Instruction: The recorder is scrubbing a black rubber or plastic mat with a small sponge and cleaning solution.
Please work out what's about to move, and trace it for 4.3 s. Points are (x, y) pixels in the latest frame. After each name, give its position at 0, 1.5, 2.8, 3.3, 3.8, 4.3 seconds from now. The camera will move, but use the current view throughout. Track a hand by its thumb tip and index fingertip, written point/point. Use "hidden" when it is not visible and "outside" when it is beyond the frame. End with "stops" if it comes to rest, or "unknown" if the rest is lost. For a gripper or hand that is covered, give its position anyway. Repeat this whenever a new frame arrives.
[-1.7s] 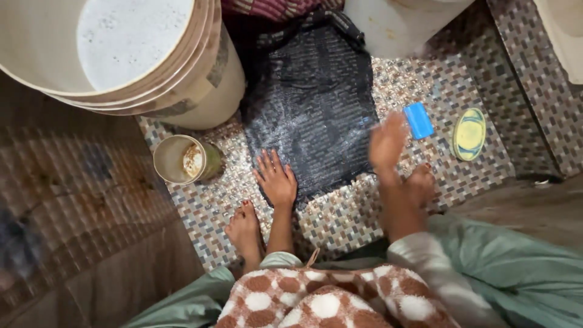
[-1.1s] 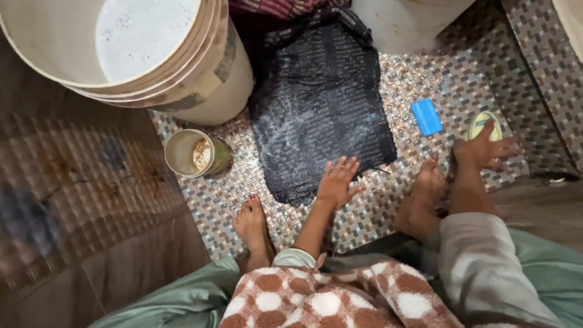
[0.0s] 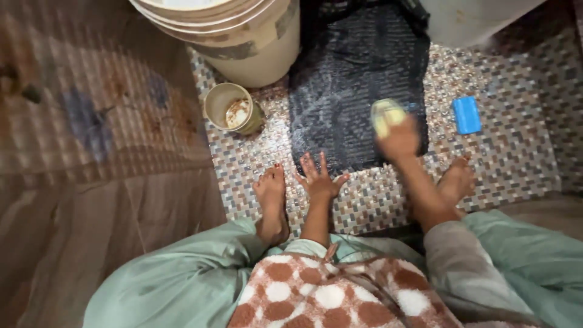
yellow oval scrub brush: (389, 120) (349, 161) (389, 135) (390, 132) (378, 124) (357, 135)
left hand: (349, 176)/(320, 151) (344, 200)/(318, 150) (353, 190)/(320, 152) (346, 169)/(312, 149) (346, 172)/(307, 150) (347, 173)/(307, 150)
right hand: (379, 137)/(385, 107) (349, 179)/(352, 152) (375, 151)/(395, 134) (384, 151)/(392, 127) (371, 143)/(384, 132) (361, 148)/(371, 136)

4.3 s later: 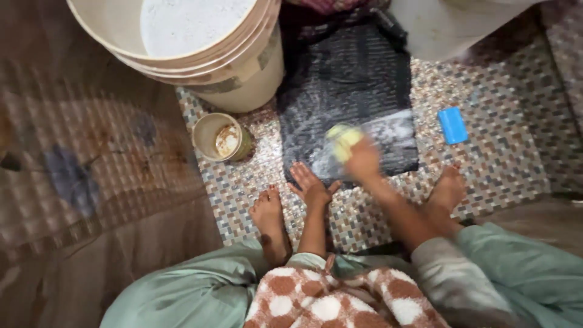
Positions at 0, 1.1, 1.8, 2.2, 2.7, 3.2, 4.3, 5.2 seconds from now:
yellow oval scrub brush: (345, 144) (337, 129) (360, 140) (337, 174) (348, 173) (361, 164) (375, 174) (409, 151)
left hand: (338, 183)/(297, 162) (339, 184)/(295, 164) (336, 183)/(296, 161) (321, 176)/(297, 157) (332, 182)/(300, 158) stops
right hand: (350, 156)/(359, 143) (335, 139)/(342, 125) (353, 155)/(359, 135) (336, 193)/(337, 170) (349, 186)/(351, 163) (354, 183)/(362, 160) (365, 190)/(369, 164) (396, 166)/(403, 141)

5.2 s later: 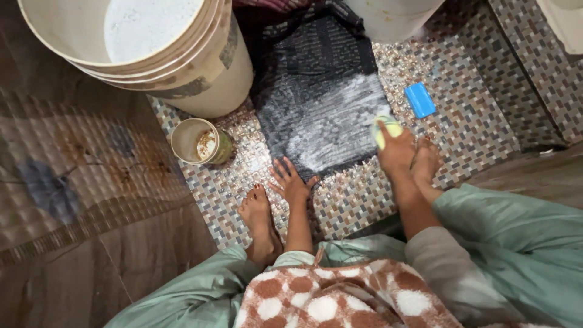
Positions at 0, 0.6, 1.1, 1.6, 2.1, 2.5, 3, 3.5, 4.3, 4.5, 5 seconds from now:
black patterned cloth: (319, 95) (325, 91) (307, 90) (316, 92) (325, 89) (325, 96) (323, 97) (325, 96) (320, 94) (319, 99) (321, 103)
yellow oval scrub brush: (386, 132) (363, 138) (302, 155) (299, 167) (302, 175) (316, 119) (332, 89) (342, 93) (324, 104) (355, 87) (359, 128)
left hand: (319, 179)/(282, 157) (321, 176)/(282, 155) (307, 178)/(277, 165) (301, 184)/(285, 174) (288, 182)/(280, 186) (284, 182)/(279, 183) (285, 184)/(280, 186) (287, 183)/(281, 187) (285, 182)/(274, 183) (287, 183)/(271, 184) (286, 189)/(265, 187)
right hand: (377, 149)/(379, 124) (356, 153)/(373, 136) (306, 172)/(301, 150) (311, 174)/(292, 164) (318, 190)/(293, 173) (320, 126)/(326, 109) (333, 99)/(323, 84) (338, 109)/(336, 88) (323, 119)/(326, 102) (348, 105)/(353, 77) (353, 144)/(370, 124)

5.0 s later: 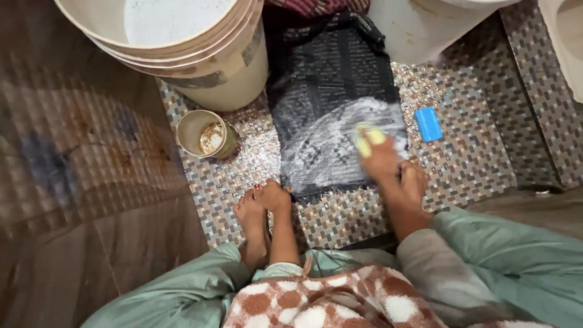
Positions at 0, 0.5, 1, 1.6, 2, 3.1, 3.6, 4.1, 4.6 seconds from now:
yellow oval scrub brush: (369, 140) (307, 154) (311, 137) (303, 151) (305, 90) (303, 155) (313, 159) (334, 139) (331, 138)
left hand: (288, 190)/(267, 185) (286, 192)/(286, 192) (284, 197)/(283, 196) (316, 173)/(282, 157) (320, 168)/(286, 155) (321, 175)/(287, 161) (317, 166)/(282, 154) (316, 169)/(281, 154) (312, 170)/(294, 149)
right hand: (362, 155)/(381, 137) (313, 164)/(302, 142) (318, 150)/(327, 129) (309, 161)/(298, 147) (309, 109)/(307, 93) (311, 169)/(297, 158) (321, 121)/(328, 110) (357, 98)/(363, 81) (321, 151)/(336, 127)

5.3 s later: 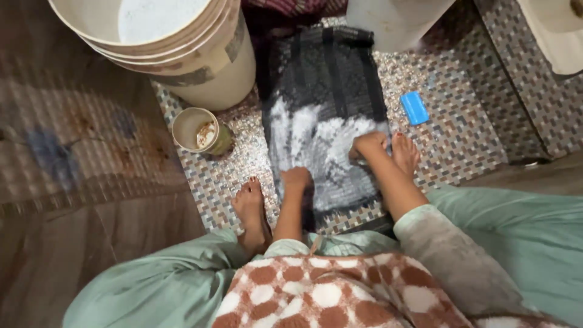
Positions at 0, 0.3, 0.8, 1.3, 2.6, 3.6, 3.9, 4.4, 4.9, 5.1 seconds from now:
black patterned cloth: (326, 120) (321, 130) (319, 136) (319, 132) (318, 138) (320, 119) (320, 125) (320, 119) stops
yellow oval scrub brush: (358, 157) (359, 165) (313, 155) (441, 101) (456, 135) stops
blue soap bar: (414, 108) (414, 108) (414, 108) (414, 108) (355, 120) (340, 80) (307, 106) (300, 83) (327, 97) (353, 80)
left hand: (308, 177)/(305, 177) (313, 191)/(308, 185) (315, 181)/(281, 161) (318, 180)/(283, 163) (356, 194)/(351, 183) (300, 141)/(285, 125) (298, 145)/(282, 130) (304, 146)/(279, 131) stops
right hand: (359, 163)/(363, 158) (339, 163)/(343, 153) (306, 165)/(307, 140) (423, 109)/(459, 91) (351, 135)/(343, 119) (340, 98)/(340, 85) (311, 125)/(306, 116) (304, 103)/(309, 95) (326, 112)/(332, 109) (351, 99)/(353, 84)

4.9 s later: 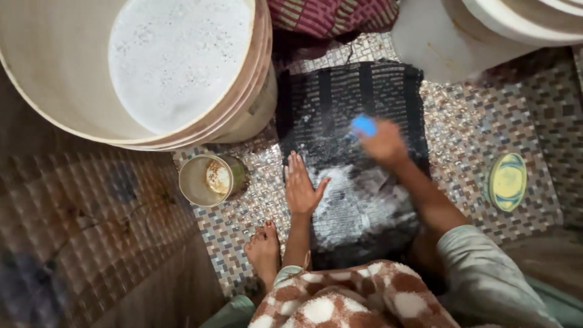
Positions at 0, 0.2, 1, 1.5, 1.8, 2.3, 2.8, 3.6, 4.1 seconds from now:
black patterned cloth: (353, 164) (351, 164) (356, 162) (354, 166) (360, 183) (385, 211) stops
blue soap bar: (364, 127) (402, 113) (345, 116) (394, 104) (414, 144) (464, 142) (485, 201) stops
small green-labelled plastic tub: (211, 179) (211, 179) (211, 179) (211, 179) (211, 179) (230, 163) (416, 197) (190, 35) (172, 59)
left hand: (329, 179)/(297, 156) (329, 178)/(297, 155) (332, 178)/(298, 152) (329, 175)/(296, 152) (323, 177)/(297, 153) (244, 170)/(239, 161) (376, 156)/(383, 138) (136, 13)/(145, 16) outside
right hand: (357, 135)/(363, 130) (390, 124)/(395, 105) (333, 122)/(339, 96) (382, 116)/(383, 99) (398, 151)/(411, 132) (447, 134)/(468, 126) (398, 114)/(395, 107) (391, 130)/(385, 126) (397, 132)/(391, 127)

